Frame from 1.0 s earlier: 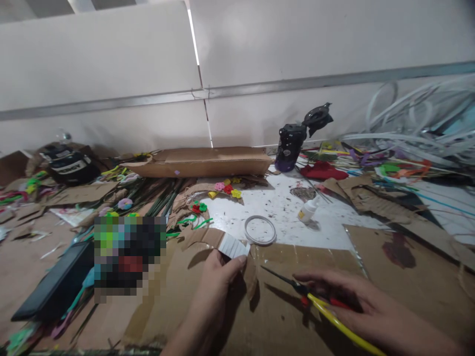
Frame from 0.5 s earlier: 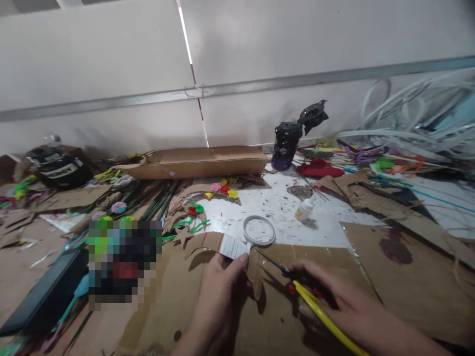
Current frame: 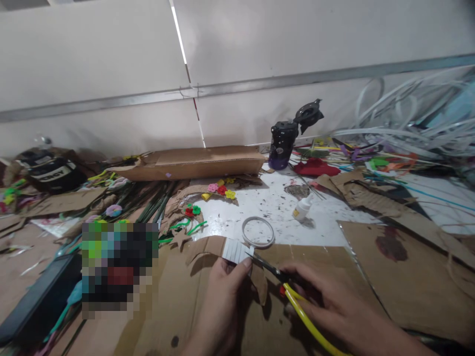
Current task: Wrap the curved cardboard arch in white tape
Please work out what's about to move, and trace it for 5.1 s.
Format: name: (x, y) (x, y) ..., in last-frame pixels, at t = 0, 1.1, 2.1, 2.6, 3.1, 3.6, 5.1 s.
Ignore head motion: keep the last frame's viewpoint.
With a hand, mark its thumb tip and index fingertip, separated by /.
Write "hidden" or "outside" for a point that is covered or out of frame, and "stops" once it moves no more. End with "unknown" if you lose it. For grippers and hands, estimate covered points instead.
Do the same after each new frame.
curved cardboard arch with white tape: (236, 251) (233, 251) (204, 251) (203, 247) (212, 235) (226, 233) (228, 232)
yellow and red handled scissors: (283, 280) (280, 281) (281, 301) (281, 312) stops
thin roll of white tape: (258, 231) (258, 231) (258, 231) (247, 237) (249, 231) hidden hidden
left hand: (254, 259)/(246, 265) (254, 257)/(248, 262) (219, 260)/(212, 257) (222, 262)/(215, 245) (222, 256)/(214, 244) (231, 261)/(228, 250) (231, 261)/(233, 252)

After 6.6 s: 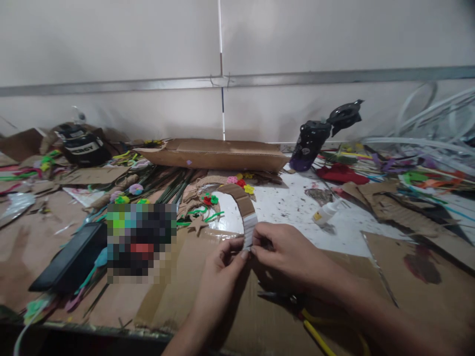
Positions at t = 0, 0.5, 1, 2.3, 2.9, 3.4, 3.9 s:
left hand: (251, 249)/(253, 242) (250, 249)/(251, 244) (249, 246)/(249, 241) (250, 250)/(252, 242) (255, 251)/(252, 250) (258, 250)/(248, 248) (261, 254)/(254, 246)
right hand: (258, 248)/(261, 254) (257, 247)/(260, 254) (264, 244)/(259, 245) (257, 245)/(252, 239) (258, 249)/(256, 250) (259, 240)/(257, 248) (264, 249)/(262, 250)

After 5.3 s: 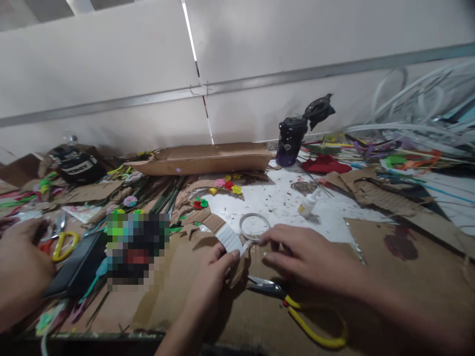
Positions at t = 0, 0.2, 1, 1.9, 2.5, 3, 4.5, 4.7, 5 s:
curved cardboard arch with white tape: (229, 237) (231, 238) (240, 243) (243, 242) (243, 243) (243, 242) (223, 237) (221, 238) (217, 234)
yellow and red handled scissors: (284, 295) (285, 296) (313, 282) (294, 278) (292, 278) (291, 277) (299, 296) (307, 293) (318, 289)
left hand: (243, 251)/(241, 244) (246, 252)/(243, 249) (260, 251)/(254, 246) (263, 250)/(255, 248) (263, 251)/(256, 249) (263, 252)/(255, 250) (239, 247)/(231, 241) (239, 254)/(231, 243) (238, 258)/(225, 238)
right hand: (268, 255)/(261, 254) (300, 304)/(285, 298) (318, 299)/(302, 276) (301, 296)/(283, 269) (297, 293)/(282, 271) (299, 293)/(282, 270) (305, 313)/(295, 301) unknown

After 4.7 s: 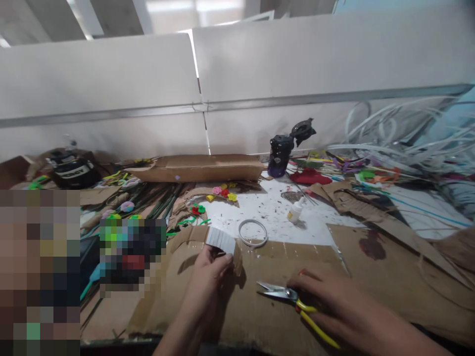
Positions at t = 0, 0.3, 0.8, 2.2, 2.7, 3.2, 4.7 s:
curved cardboard arch with white tape: (220, 239) (217, 235) (242, 220) (236, 209) (242, 210) stops
yellow and red handled scissors: (296, 290) (306, 287) (305, 283) stops
left hand: (236, 253)/(229, 244) (235, 255)/(223, 239) (252, 243)/(242, 236) (234, 235)/(234, 225) (239, 238)/(240, 231) stops

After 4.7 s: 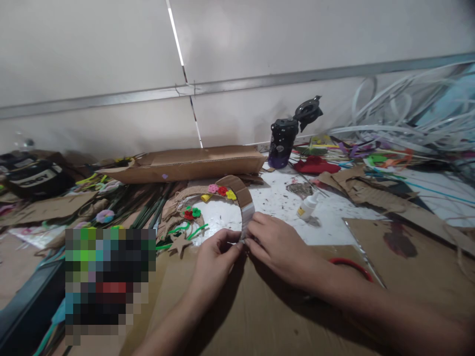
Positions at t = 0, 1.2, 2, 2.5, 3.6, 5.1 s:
curved cardboard arch with white tape: (247, 214) (234, 210) (238, 211) (240, 213) (239, 213) (239, 216)
left hand: (246, 244)/(248, 243) (233, 236)/(232, 232) (237, 238)/(235, 234) (239, 237)/(235, 235) (239, 239)/(235, 237) (241, 239)/(236, 241)
right hand: (249, 237)/(251, 244) (248, 233)/(245, 234) (251, 224)/(250, 229) (252, 223)/(251, 227) (248, 231)/(245, 227) (249, 238)/(249, 238)

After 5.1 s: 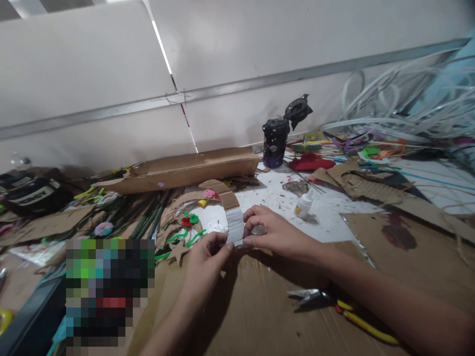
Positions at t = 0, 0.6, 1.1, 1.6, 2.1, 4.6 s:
curved cardboard arch with white tape: (235, 221) (235, 220) (236, 220) (236, 221) (240, 223) (233, 241)
yellow and red handled scissors: (332, 300) (332, 300) (332, 300) (332, 300) (332, 300) (312, 279)
left hand: (238, 244)/(234, 245) (238, 242)/(233, 247) (239, 243)/(234, 247) (240, 243)/(234, 247) (240, 238)/(238, 250) (255, 250)/(241, 249)
right hand: (247, 242)/(246, 242) (249, 237)/(249, 240) (248, 237)/(249, 241) (243, 242)/(243, 238) (245, 243)/(241, 243) (322, 314)/(295, 276)

